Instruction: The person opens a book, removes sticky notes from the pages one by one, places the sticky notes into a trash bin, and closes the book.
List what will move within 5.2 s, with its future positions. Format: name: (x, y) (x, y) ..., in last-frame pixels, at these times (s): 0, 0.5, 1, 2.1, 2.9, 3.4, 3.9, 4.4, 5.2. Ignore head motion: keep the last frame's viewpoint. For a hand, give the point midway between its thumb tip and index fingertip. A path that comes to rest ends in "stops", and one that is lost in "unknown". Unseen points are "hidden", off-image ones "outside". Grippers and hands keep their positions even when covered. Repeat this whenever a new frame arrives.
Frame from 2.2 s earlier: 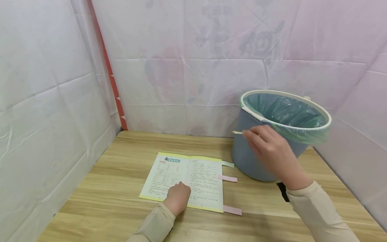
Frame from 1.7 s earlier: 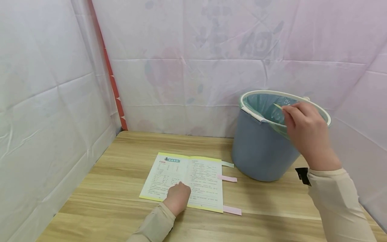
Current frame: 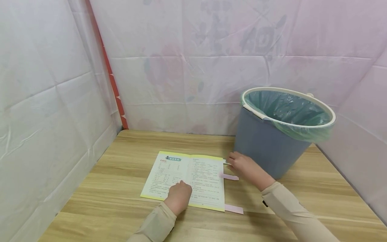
narrow pink sticky tab: (230, 177) (222, 176) (222, 175) (231, 136) (288, 108) (289, 113) hidden hidden hidden
right hand: (235, 169) (233, 180) (231, 177) (245, 139) (304, 112) (304, 117) (296, 118) (240, 170) (234, 183)

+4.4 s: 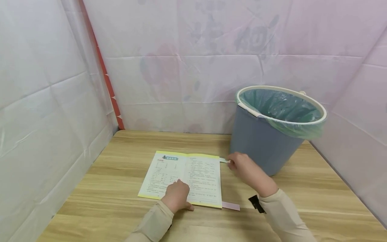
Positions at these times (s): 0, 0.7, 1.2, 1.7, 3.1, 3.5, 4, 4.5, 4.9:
square yellow sticky note: hidden hidden hidden hidden (206, 178) (205, 178) (204, 173) (208, 170) (211, 167)
left hand: (194, 205) (193, 203) (193, 205) (198, 203) (191, 193) (191, 200) stops
right hand: (236, 167) (230, 180) (229, 180) (225, 178) (226, 194) (218, 186) (217, 179) (223, 175) (227, 173)

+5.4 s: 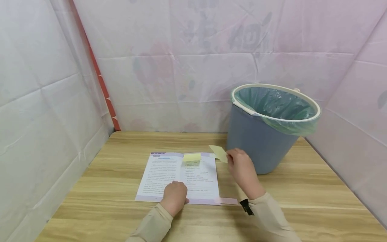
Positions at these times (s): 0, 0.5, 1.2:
square yellow sticky note: (220, 153) (256, 104) (274, 114)
right hand: (234, 158) (281, 115) (295, 100)

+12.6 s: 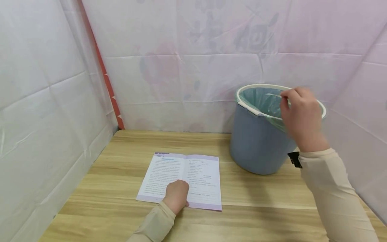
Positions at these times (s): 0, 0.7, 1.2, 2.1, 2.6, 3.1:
left hand: (190, 203) (190, 203) (189, 198) (190, 197) (193, 189) unknown
right hand: (293, 96) (270, 122) (227, 162) (226, 165) (226, 163) (220, 158)

